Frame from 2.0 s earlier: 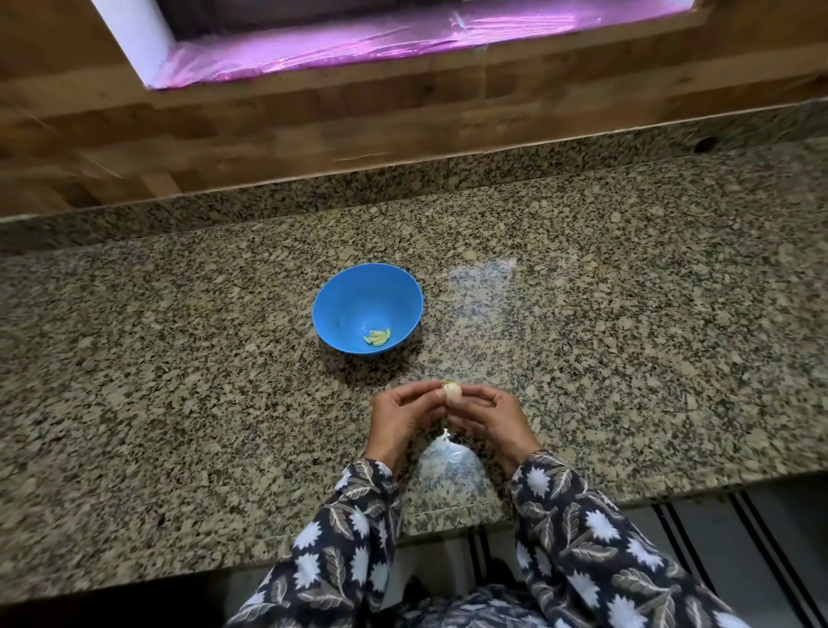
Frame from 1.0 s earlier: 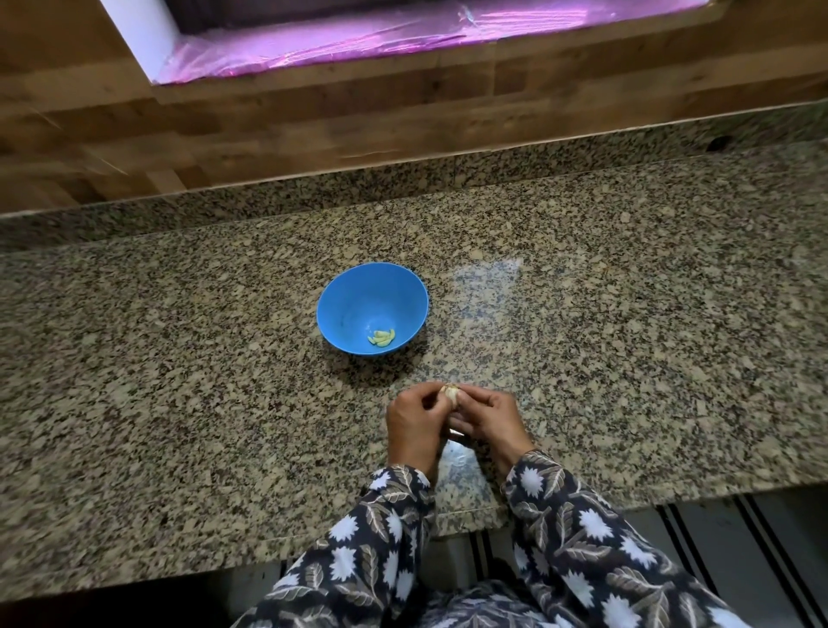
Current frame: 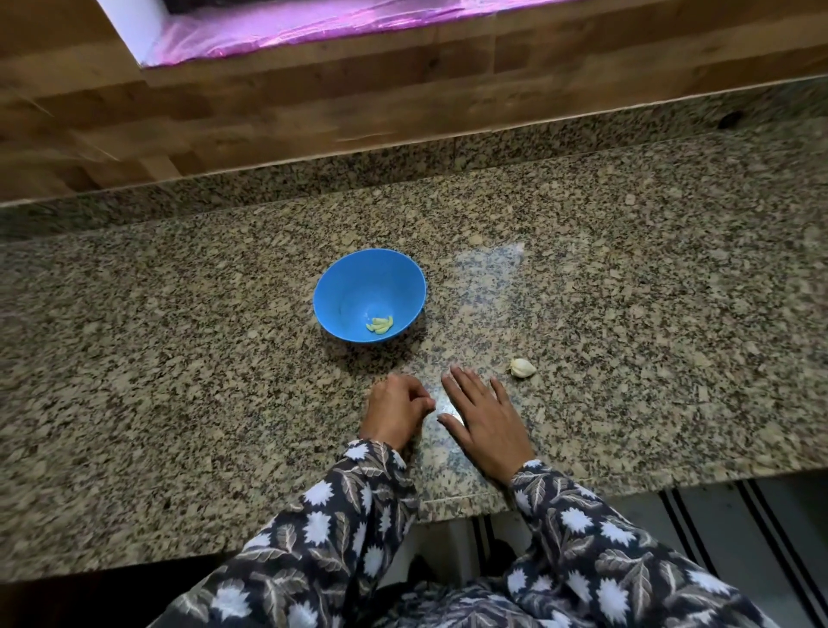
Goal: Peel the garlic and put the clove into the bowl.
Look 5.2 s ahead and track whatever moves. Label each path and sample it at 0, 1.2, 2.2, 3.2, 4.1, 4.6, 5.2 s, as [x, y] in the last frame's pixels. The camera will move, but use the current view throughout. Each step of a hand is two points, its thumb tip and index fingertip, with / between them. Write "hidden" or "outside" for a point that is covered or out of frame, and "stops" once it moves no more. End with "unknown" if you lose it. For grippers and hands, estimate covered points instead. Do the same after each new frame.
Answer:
slender garlic clove: hidden [435, 398] [437, 396] [443, 394] [434, 384] [433, 373] [444, 385]
left hand: [432, 398]/[429, 396] [425, 389]/[428, 380] [431, 394]/[438, 399] [436, 400]/[438, 392] [427, 383]/[426, 385] [429, 377]/[426, 380] [432, 394]/[421, 399]
right hand: [440, 413]/[444, 369] [438, 400]/[434, 417] [438, 389]/[434, 398] [449, 392]/[445, 374] [435, 380]/[434, 390] [437, 373]/[431, 369] [448, 391]/[442, 389]

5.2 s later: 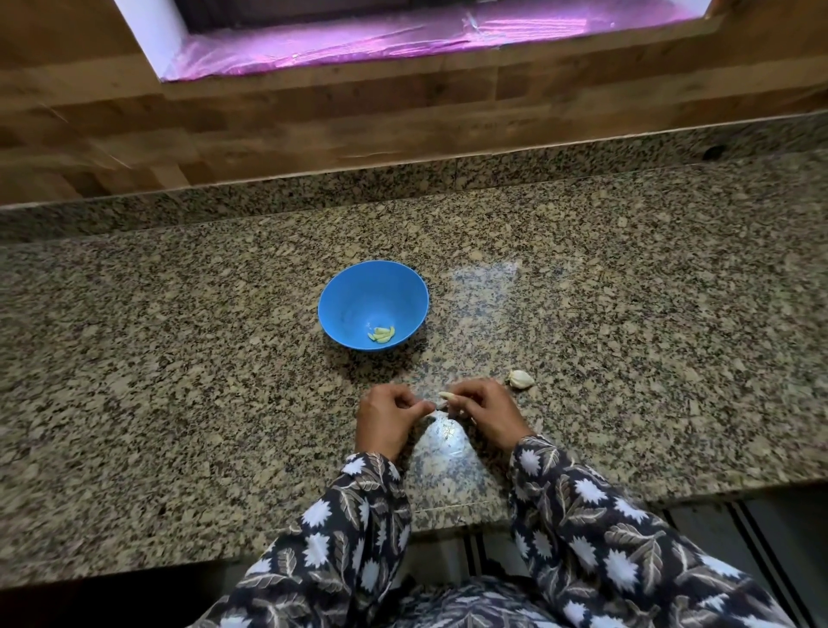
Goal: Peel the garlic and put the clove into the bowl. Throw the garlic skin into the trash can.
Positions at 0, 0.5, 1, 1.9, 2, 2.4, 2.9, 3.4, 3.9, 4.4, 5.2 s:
slender garlic clove: [444, 395] [443, 406] [369, 393] stops
papery garlic skin: hidden hidden [469, 393] [480, 397] [498, 390] [575, 369] [543, 361] [486, 410] [475, 427] [282, 494] outside
left hand: [433, 402]/[422, 407] [414, 396]/[407, 379] [462, 402]/[465, 373] [471, 397]/[479, 389] [481, 392]/[489, 383] [527, 315]/[544, 288] [458, 402]/[467, 391] [380, 450]/[386, 421] [428, 466]/[433, 459] [232, 538]/[227, 521] outside
right hand: [449, 400]/[442, 398] [451, 401]/[449, 400] [477, 402]/[474, 382] [474, 407]/[469, 396] [488, 400]/[483, 392] [573, 373]/[566, 365] [536, 368]/[533, 359] [480, 416]/[476, 411] [467, 431]/[461, 426] [280, 509]/[272, 507] outside

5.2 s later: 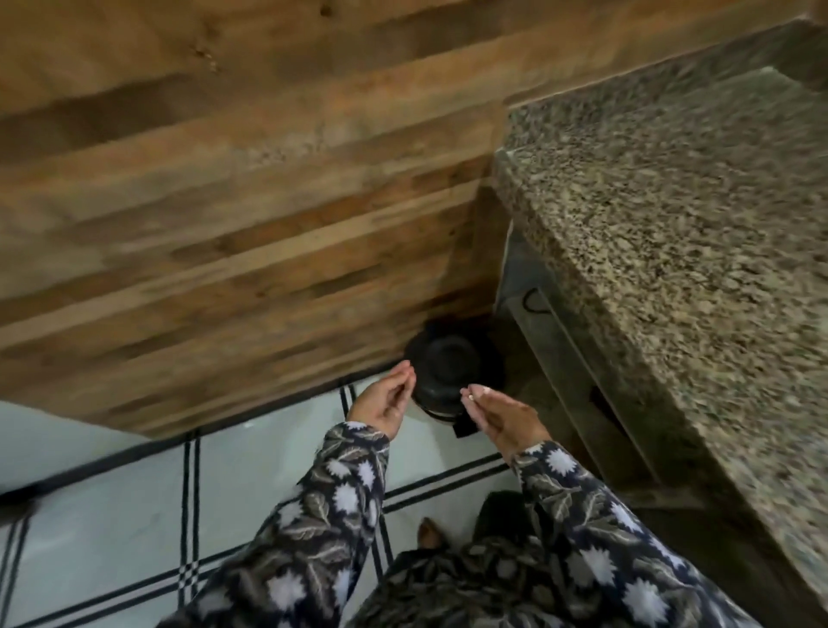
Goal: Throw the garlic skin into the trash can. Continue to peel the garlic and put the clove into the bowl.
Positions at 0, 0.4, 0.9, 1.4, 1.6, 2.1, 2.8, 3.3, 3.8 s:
papery garlic skin: [467, 392] [449, 332] [464, 359] [461, 363] [455, 360] hidden hidden hidden hidden
left hand: [409, 374]/[411, 366] [407, 330]/[411, 322] [434, 363]/[434, 362] [429, 375]/[429, 373] [432, 363]/[437, 366] [437, 364]/[437, 367] [607, 393]/[616, 388] outside outside
right hand: [473, 396]/[463, 391] [456, 342]/[452, 336] [470, 362]/[468, 363] [457, 366]/[457, 369] [462, 359]/[454, 362] [455, 360]/[454, 364] [635, 421]/[618, 408] outside outside

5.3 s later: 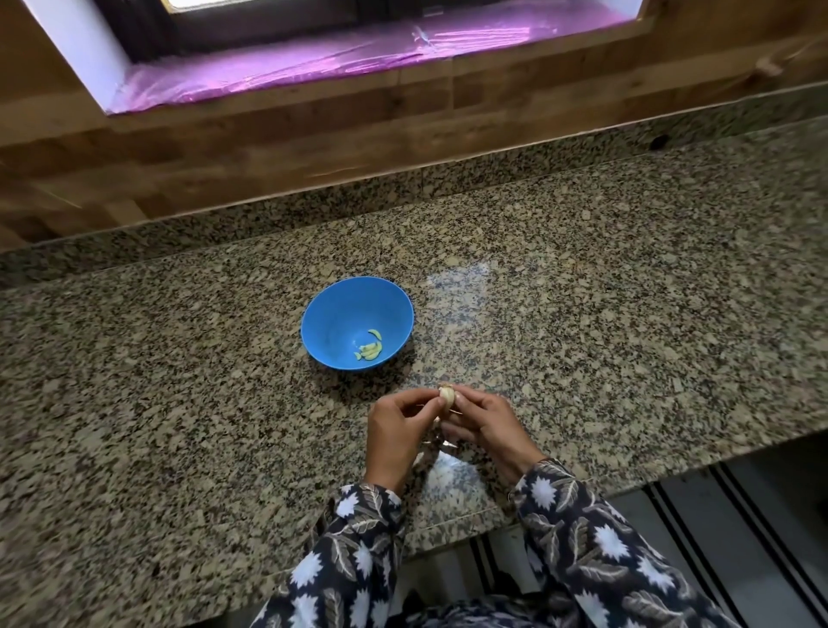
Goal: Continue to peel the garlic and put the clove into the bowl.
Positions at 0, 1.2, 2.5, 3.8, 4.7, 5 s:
garlic bulb: [446, 396] [452, 400] [504, 383] stops
left hand: [442, 401]/[442, 389] [452, 406]/[450, 405] [422, 408]/[419, 399] [426, 422]/[427, 421] [418, 410]/[426, 426] [421, 412]/[425, 431]
right hand: [452, 400]/[440, 386] [452, 410]/[451, 394] [493, 391]/[496, 357] [442, 425]/[437, 392] [438, 415]/[434, 409] [447, 415]/[443, 413]

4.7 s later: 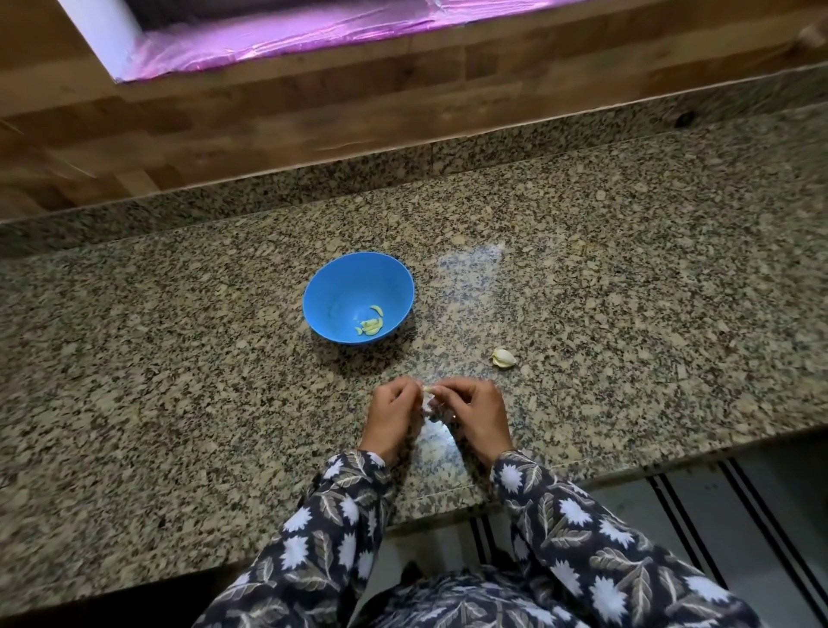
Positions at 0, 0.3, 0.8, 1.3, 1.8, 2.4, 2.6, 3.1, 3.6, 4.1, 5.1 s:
small garlic clove: [427, 391] [420, 389] [430, 396] [431, 396] [434, 394] [438, 391] [433, 392] [432, 394] [435, 398] [446, 381] [424, 395]
left hand: [414, 385]/[421, 401] [417, 387]/[419, 405] [416, 400]/[428, 381] [424, 394]/[430, 382] [424, 396]/[426, 381] [429, 393]/[429, 381] [422, 394]/[427, 387] [424, 383]/[428, 374] [423, 392]/[436, 380] [443, 377]/[443, 374] [427, 406]/[428, 390]
right hand: [434, 391]/[431, 385] [443, 392]/[439, 390] [437, 393]/[432, 397] [435, 393]/[428, 400] [436, 396]/[427, 405] [438, 391]/[430, 399] [441, 391]/[433, 392] [444, 389]/[437, 391] [478, 390]/[481, 386] [472, 390]/[470, 374] [430, 397]/[427, 393]

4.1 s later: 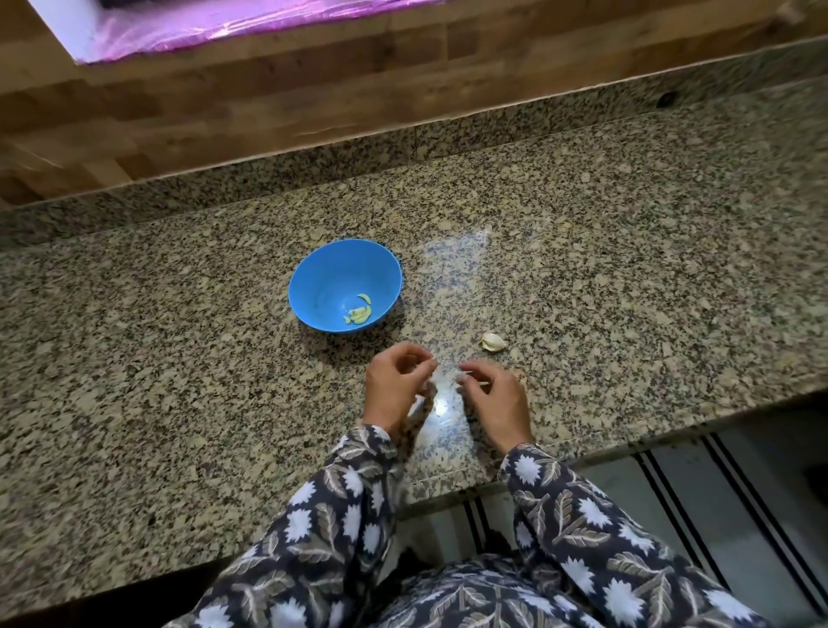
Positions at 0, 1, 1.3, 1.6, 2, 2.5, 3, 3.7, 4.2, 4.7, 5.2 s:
small garlic clove: [436, 366] [415, 382] [426, 378] [427, 376] [425, 379] [417, 385] [423, 385] [432, 385] [442, 386] [433, 383] [377, 389]
left hand: [433, 363]/[433, 359] [419, 392]/[419, 377] [421, 379]/[419, 364] [421, 377]/[422, 367] [420, 371]/[416, 355] [347, 388]/[342, 372] [416, 384]/[412, 380] [425, 388]/[427, 376] [433, 387]/[437, 373] [428, 379]/[433, 376] [359, 364]/[383, 365]
right hand: [463, 375]/[460, 359] [421, 383]/[418, 379] [432, 377]/[429, 375] [433, 377]/[430, 379] [433, 377]/[431, 376] [453, 373]/[449, 361] [446, 380]/[439, 369] [431, 391]/[426, 386] [439, 390]/[434, 394] [438, 382]/[435, 377] [446, 381]/[443, 375]

